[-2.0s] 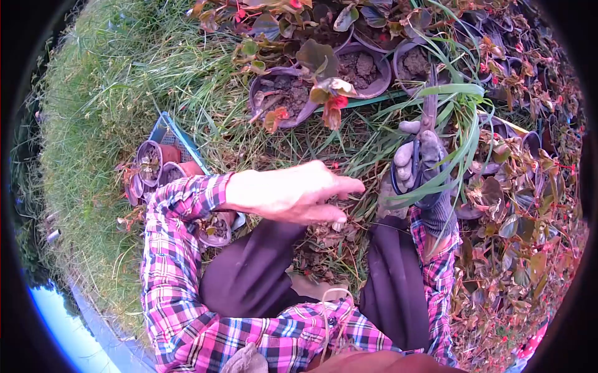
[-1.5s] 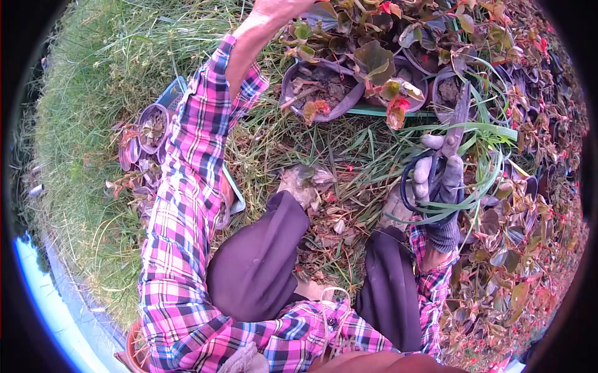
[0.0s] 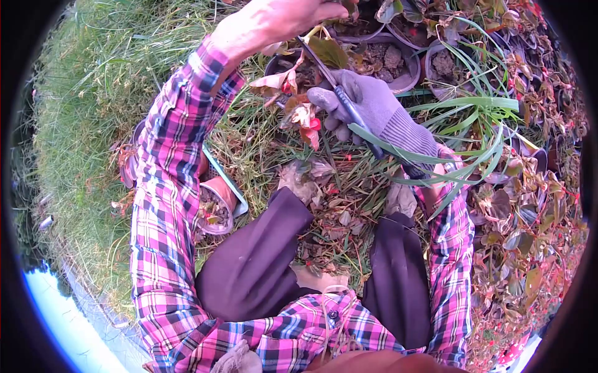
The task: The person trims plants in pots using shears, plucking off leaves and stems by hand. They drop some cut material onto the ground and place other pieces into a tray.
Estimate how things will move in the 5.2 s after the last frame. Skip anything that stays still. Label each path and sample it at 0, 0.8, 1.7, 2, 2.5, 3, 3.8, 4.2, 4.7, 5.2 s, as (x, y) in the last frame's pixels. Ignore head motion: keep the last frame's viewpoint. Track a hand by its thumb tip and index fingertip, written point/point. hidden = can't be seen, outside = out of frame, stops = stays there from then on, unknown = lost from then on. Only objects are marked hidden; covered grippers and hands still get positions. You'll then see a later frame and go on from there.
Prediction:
large blue-handled shears: (341, 95) (336, 99) (358, 90) (355, 85) (358, 76) (369, 25) (414, 78) (418, 67) (400, 42) (421, 118)
begonia sprig with red flower: hidden hidden hidden hidden hidden outside (220, 109) outside (280, 44) (313, 93)
left hand: (337, 3)/outside outside (311, 190)/(313, 179) (328, 201)/(337, 190) outside outside (295, 95)/(292, 87) outside outside (242, 37)/(253, 29)
right hand: (314, 93)/(327, 102) (325, 94)/(323, 96) (327, 87)/(339, 102) (327, 85)/(338, 99) (331, 72)/(339, 89) (358, 7)/(341, 34) (412, 62)/(385, 67) (430, 42)/(390, 51) (415, 14)/(370, 30) (415, 66)/(385, 73)

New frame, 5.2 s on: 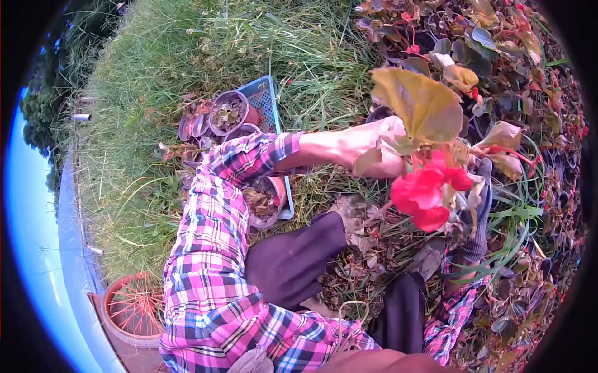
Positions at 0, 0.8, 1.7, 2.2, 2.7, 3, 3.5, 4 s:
large blue-handled shears: (475, 200) (492, 165) (489, 164) (485, 152) (493, 154) (498, 158) (501, 154) (498, 143)
left hand: (412, 91)/(413, 87) (517, 104)/(511, 92) (530, 89)/(525, 90) (507, 101)/(506, 94) (510, 65)/(509, 68) (528, 84)/(529, 78) (515, 67)/(515, 65) (502, 40)/(502, 37)
right hand: (486, 161)/(463, 158) (513, 158)/(480, 146) (503, 153)/(476, 153) (484, 132)/(473, 147) (489, 138)/(481, 149) (507, 137)/(484, 142) (513, 138)/(487, 136) (507, 135)/(484, 129)

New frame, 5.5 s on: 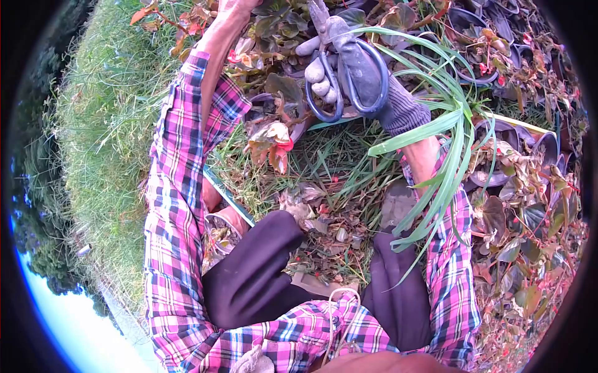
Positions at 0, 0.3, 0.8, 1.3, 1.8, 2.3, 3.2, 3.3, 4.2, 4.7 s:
large blue-handled shears: (332, 54) (326, 33) (326, 29) (366, 86) (296, 117) (304, 125) (309, 130) (310, 129) (354, 130) (319, 107)
green leafy begonia cutting: (269, 19) (268, 11) (269, 7) (122, 65) hidden hidden hidden hidden hidden hidden
left hand: outside outside outside (131, 74)/(124, 63) (224, 33)/(231, 26) (287, 28)/(283, 26) (269, 7)/(276, 9) (164, 40)/(177, 35) (302, 71)/(311, 62) (189, 54)/(191, 44)
right hand: (340, 35)/(304, 52) (323, 1)/(288, 31) outside/(293, 27) (372, 61)/(342, 83) (273, 123)/(291, 133) (282, 135)/(298, 131) (287, 137)/(303, 141) (288, 138)/(306, 140) (338, 120)/(328, 122) (303, 107)/(317, 96)

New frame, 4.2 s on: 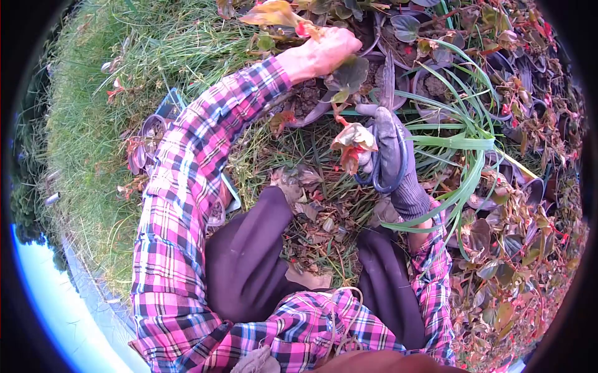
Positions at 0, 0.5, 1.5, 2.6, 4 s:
large blue-handled shears: (387, 126) (356, 94) (331, 101) (336, 110) (397, 129)
left hand: (342, 55)/(353, 49) outside outside/(351, 4) (324, 34)/(327, 29) (275, 41)/(278, 30)
right hand: (377, 112)/(361, 111) (343, 89)/(355, 83) (317, 98)/(341, 95) (317, 107)/(339, 95) (387, 111)/(402, 98)

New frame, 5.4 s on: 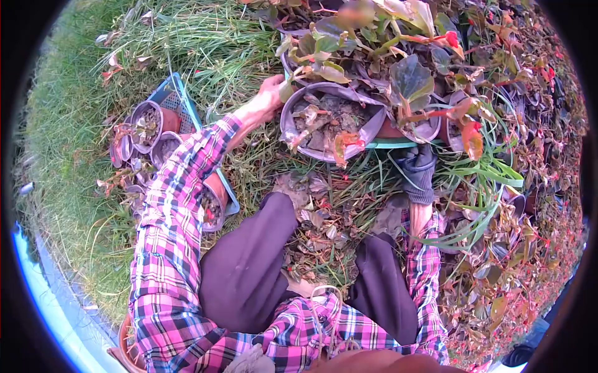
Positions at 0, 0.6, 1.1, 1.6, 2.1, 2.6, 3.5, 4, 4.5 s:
large blue-handled shears: (407, 163) (386, 185) (344, 226) (289, 132) (331, 218) (367, 182) (328, 238) (301, 140) (283, 142)
green tray of potted begonias: (374, 70) (362, 108) (339, 104) stops
small red flower stem: hidden (333, 66) (310, 61) (256, 93) (225, 138) (215, 152) (186, 194) stops
gray-green begonia leaf: hidden hidden hidden hidden hidden hidden (271, 58) (253, 77) (217, 98)
left hand: (294, 83)/(297, 82) (263, 130)/(264, 127) (280, 47)/(275, 38) (262, 73)/(262, 69) (227, 152)/(227, 150) (237, 194)/(250, 176) (252, 60)/(253, 63) (255, 65)/(254, 66) (221, 83)/(228, 78)
right hand: (420, 141)/(414, 137) (402, 206)/(390, 206) (330, 252)/(334, 233) (267, 107)/(278, 136) (306, 220)/(327, 231) (343, 183)/(349, 182) (303, 246)/(321, 237) (275, 142)/(294, 150) (256, 144)/(270, 143)

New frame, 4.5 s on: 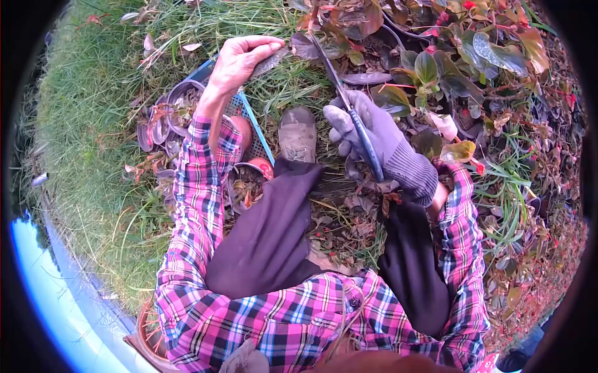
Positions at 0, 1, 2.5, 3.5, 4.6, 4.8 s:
large blue-handled shears: (352, 112) (328, 116) (333, 109) (342, 93) (338, 142) (339, 129)
stem with orange-brown leaves: (313, 11) (308, 29) (281, 19) (283, 3) hidden hidden
left hand: (275, 47)/(281, 43) (296, 46)/(298, 43) (307, 34)/(304, 29) (266, 6)/outside (69, 47)/(90, 37) outside
right hand: (328, 112)/(335, 111) (309, 115)/(315, 118) (337, 84)/(309, 105) (345, 75)/(313, 101) (334, 132)/(321, 148) (330, 129)/(319, 142)

